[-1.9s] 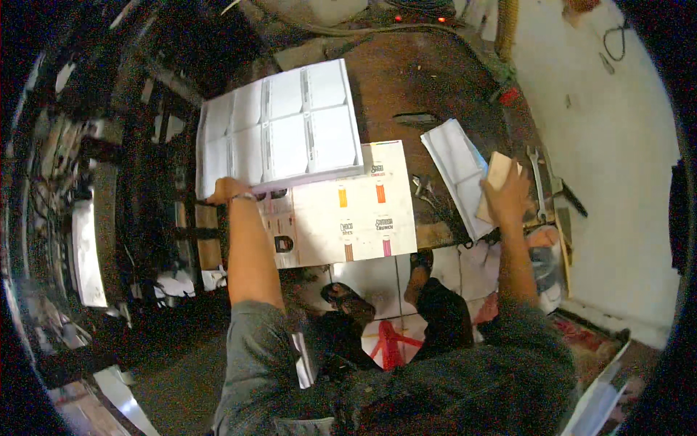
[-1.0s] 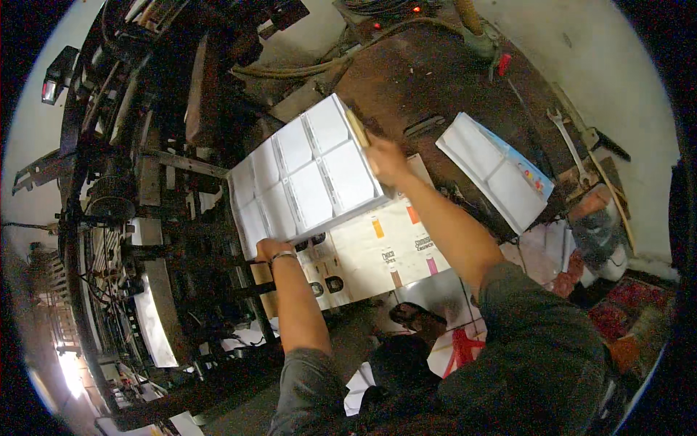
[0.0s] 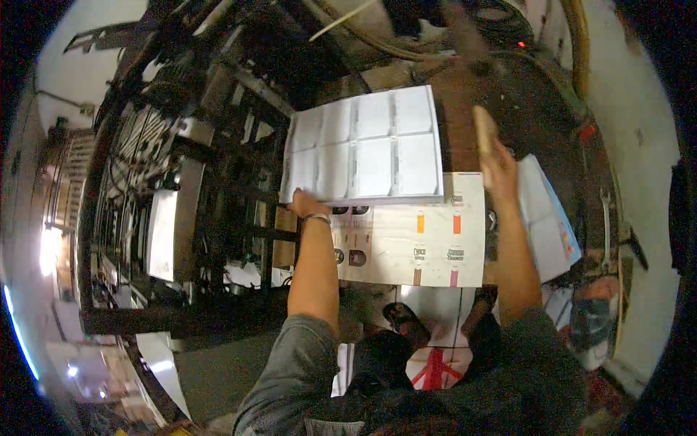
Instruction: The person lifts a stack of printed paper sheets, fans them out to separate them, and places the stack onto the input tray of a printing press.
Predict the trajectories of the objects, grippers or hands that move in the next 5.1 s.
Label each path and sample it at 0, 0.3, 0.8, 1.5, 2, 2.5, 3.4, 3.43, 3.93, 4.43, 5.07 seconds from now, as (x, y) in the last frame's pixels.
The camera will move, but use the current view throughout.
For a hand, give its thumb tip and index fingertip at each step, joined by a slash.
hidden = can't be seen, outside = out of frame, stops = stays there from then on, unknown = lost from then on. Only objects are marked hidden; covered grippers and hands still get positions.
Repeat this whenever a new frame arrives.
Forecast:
light wooden block: (485, 142) (569, 194) (566, 214) stops
left hand: (311, 189)/(298, 198) (310, 185)/(291, 182) (321, 194)/(304, 188) (434, 293)/(400, 247) outside/(286, 431) (333, 425)/(329, 425) (360, 405)/(362, 406) (359, 405)/(361, 406) (331, 420)/(335, 416) (336, 420)/(332, 420) (337, 418)/(333, 417)
right hand: (487, 155)/(490, 140) (559, 212)/(570, 192) (442, 181)/(453, 170) (514, 173)/(477, 161) (394, 303)/(368, 251) (161, 396)/(145, 380) (181, 410)/(159, 383) (182, 410)/(159, 381) (183, 409)/(163, 381) (179, 413)/(163, 382) (185, 417)/(164, 390)

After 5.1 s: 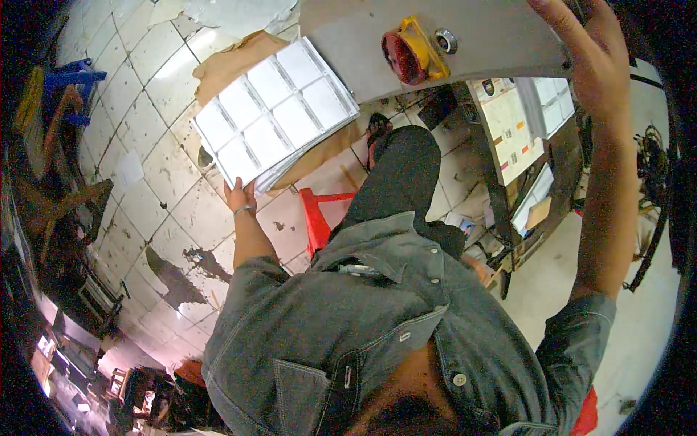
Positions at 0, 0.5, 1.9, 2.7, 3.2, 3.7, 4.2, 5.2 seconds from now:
stack of printed paper sheets: (271, 111) (274, 110) (275, 110) (270, 110) (270, 108) (269, 109) (276, 90) (246, 344)
left hand: (239, 180)/(227, 177) (245, 178)/(238, 177) (227, 177)/(240, 165) (260, 144)/(269, 144) (267, 135)/(275, 135) (272, 131)/(278, 132) (256, 114)/(258, 115) unknown

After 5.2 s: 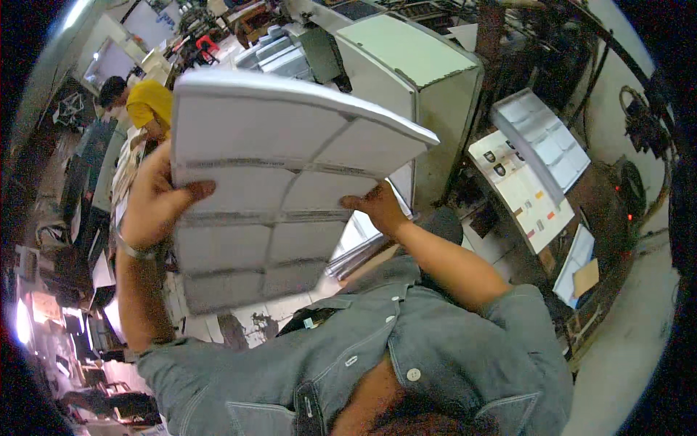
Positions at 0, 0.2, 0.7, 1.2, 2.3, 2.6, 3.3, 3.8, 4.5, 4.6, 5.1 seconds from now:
stack of printed paper sheets: (285, 196) (301, 201) (294, 96) outside outside outside outside outside outside outside outside
left hand: (208, 184)/(205, 137) (234, 200)/(228, 166) (216, 105)/(200, 88) outside outside outside outside outside outside outside outside
right hand: (343, 203)/(350, 178) (357, 196)/(368, 173) (348, 93)/(345, 75) outside outside outside outside outside outside outside outside

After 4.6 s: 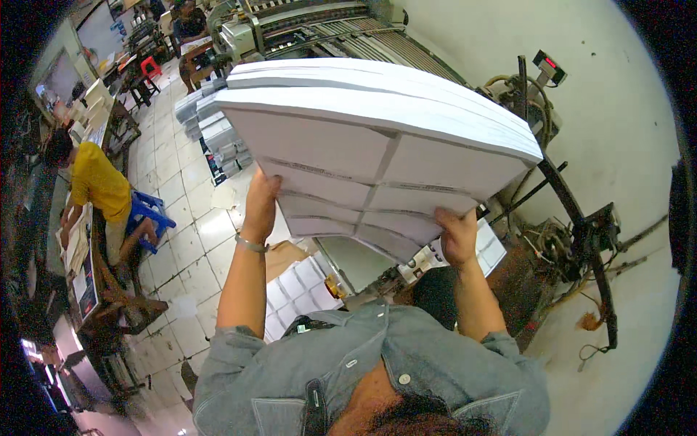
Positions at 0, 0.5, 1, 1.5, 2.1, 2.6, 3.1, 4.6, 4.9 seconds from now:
stack of printed paper sheets: (372, 185) (376, 167) (376, 177) (380, 179) (381, 189) (381, 180) (378, 193) (382, 205) (387, 202)
left hand: (278, 177)/(281, 154) (287, 174)/(286, 160) (285, 195)/(287, 181) (287, 182)/(285, 161) (283, 199)/(283, 182) (293, 193)/(291, 183) (291, 206)/(289, 192) (300, 207)/(300, 187) (301, 206)/(301, 182)
right hand: (439, 212)/(453, 184) (440, 201)/(448, 187) (431, 221)/(446, 197) (432, 218)/(449, 195) (433, 230)/(449, 208) (438, 223)/(451, 209) (434, 234)/(452, 217) (412, 169)/(386, 96) (407, 169)/(385, 117)

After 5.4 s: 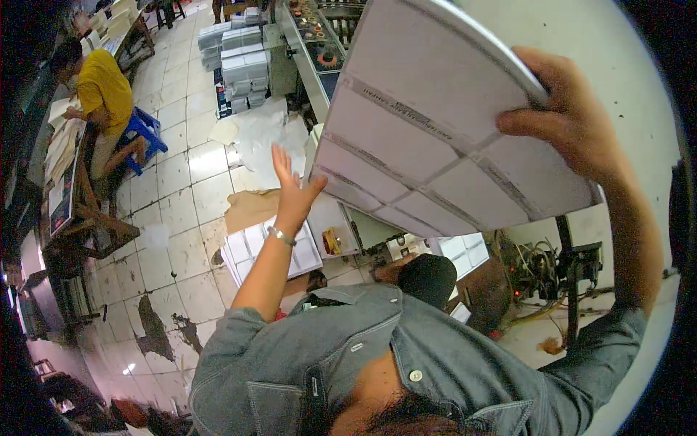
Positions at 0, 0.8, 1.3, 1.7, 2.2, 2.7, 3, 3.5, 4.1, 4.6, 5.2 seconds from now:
stack of printed paper sheets: (457, 150) (429, 175) (400, 189) (408, 189) (404, 194) (401, 195) (398, 198) (407, 196) (403, 198) (406, 194) (402, 201)
left hand: (326, 176)/(278, 147) (330, 126)/(321, 116) (315, 140)/(310, 122) (310, 137)/(305, 117) (309, 145)/(305, 125) (302, 152)/(295, 128) (296, 151)/(295, 129) (311, 147)/(303, 126) (296, 148)/(296, 130) (290, 150)/(286, 133) (301, 153)/(297, 137)
right hand: (512, 120)/(501, 67) (519, 229)/(533, 218) (459, 252)/(477, 241) (461, 253)/(481, 242) (454, 253)/(475, 243) (458, 250)/(476, 243) (460, 252)/(477, 242) (460, 250)/(481, 240) (460, 248)/(478, 239) (467, 254)/(483, 246) (463, 250)/(482, 236)

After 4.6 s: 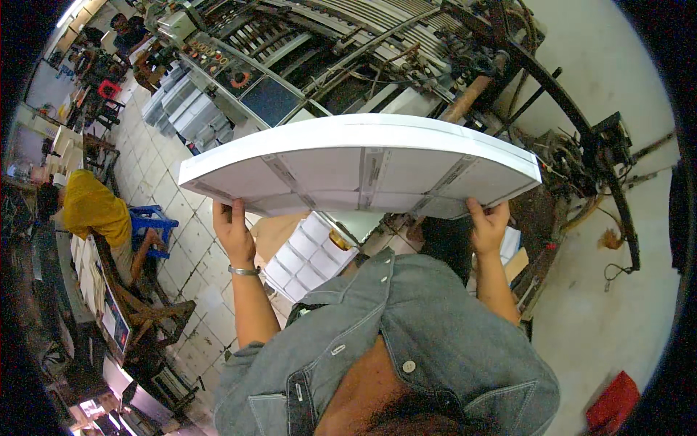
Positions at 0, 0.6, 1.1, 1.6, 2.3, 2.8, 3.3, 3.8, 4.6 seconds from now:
stack of printed paper sheets: (365, 177) (365, 186) (369, 179) (354, 189) (359, 185) (363, 184) (363, 179) (344, 192) (351, 203)
left hand: (238, 199)/(229, 184) (249, 196)/(241, 181) (253, 193)/(246, 178) (245, 200)/(237, 185) (247, 201)/(240, 182) (239, 193)/(245, 180) (237, 177)/(245, 170) (270, 96)/(261, 115) (271, 126)/(264, 149)
right hand: (469, 202)/(485, 182) (461, 200)/(478, 173) (461, 196)/(479, 175) (471, 202)/(491, 178) (479, 197)/(492, 174) (480, 194)/(495, 167) (481, 199)/(489, 174) (429, 246)/(435, 222) (420, 251)/(423, 235)

